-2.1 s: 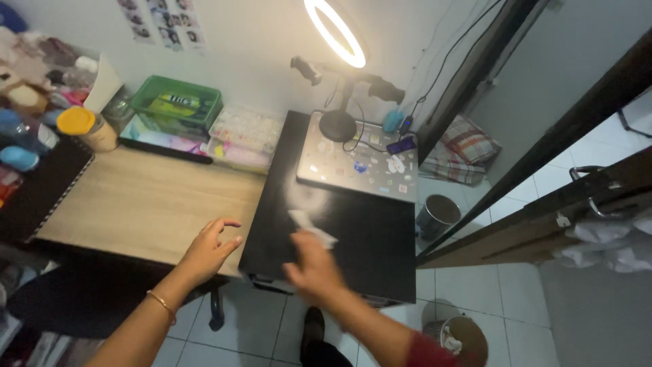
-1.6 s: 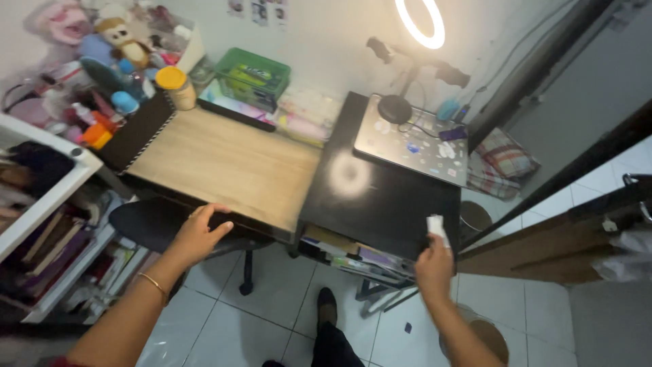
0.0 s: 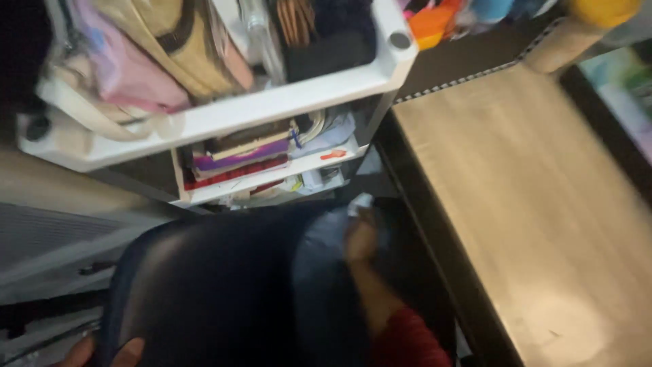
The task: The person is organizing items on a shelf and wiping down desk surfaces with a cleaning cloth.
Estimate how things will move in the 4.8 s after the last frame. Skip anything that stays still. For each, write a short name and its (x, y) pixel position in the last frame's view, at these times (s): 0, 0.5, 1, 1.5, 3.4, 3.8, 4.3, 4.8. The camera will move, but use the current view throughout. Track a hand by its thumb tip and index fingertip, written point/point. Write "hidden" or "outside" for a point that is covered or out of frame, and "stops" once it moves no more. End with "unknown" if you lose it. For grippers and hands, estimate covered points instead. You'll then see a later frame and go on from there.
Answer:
white cleaning wipe: (360, 204) (288, 226) (321, 245) (358, 266) outside outside outside outside
black office chair: hidden hidden (298, 307) (324, 307) (330, 283) (372, 286) stops
right hand: (358, 215)/(356, 211) (293, 262)/(295, 236) (387, 256)/(417, 250) (332, 310)/(347, 281) outside outside outside outside

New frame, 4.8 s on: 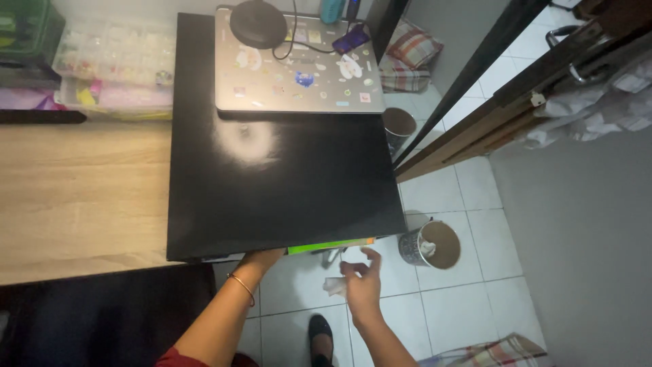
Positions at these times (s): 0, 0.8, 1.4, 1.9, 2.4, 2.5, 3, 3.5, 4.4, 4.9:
white cleaning wipe: (335, 286) (318, 285) (278, 285) (316, 265) (314, 258) (316, 258) (322, 263) (335, 264) (65, 206) outside
black office chair: (107, 321) (107, 321) (107, 321) (107, 321) (107, 321) (107, 321) (107, 321) (107, 321) (107, 321) (74, 324)
stack of books and papers: (321, 247) (307, 247) (302, 248) (290, 246) (290, 246) (290, 246) (290, 246) (305, 250) (275, 316) hidden
left hand: (290, 232)/(280, 214) (249, 233)/(242, 214) (239, 279)/(239, 264) (277, 266)/(260, 258) (260, 245)/(254, 242) (265, 246)/(257, 240) (269, 270)/(260, 264) (292, 247)/(276, 243) (33, 362)/(43, 328) outside
right hand: (338, 265)/(356, 245) (323, 274)/(328, 267) (285, 263)/(282, 261) (317, 247)/(325, 242) (315, 246)/(325, 248) (316, 244)/(328, 252) (332, 242)/(331, 245) (346, 247)/(344, 248) (48, 302)/(53, 231) (48, 301)/(16, 314)

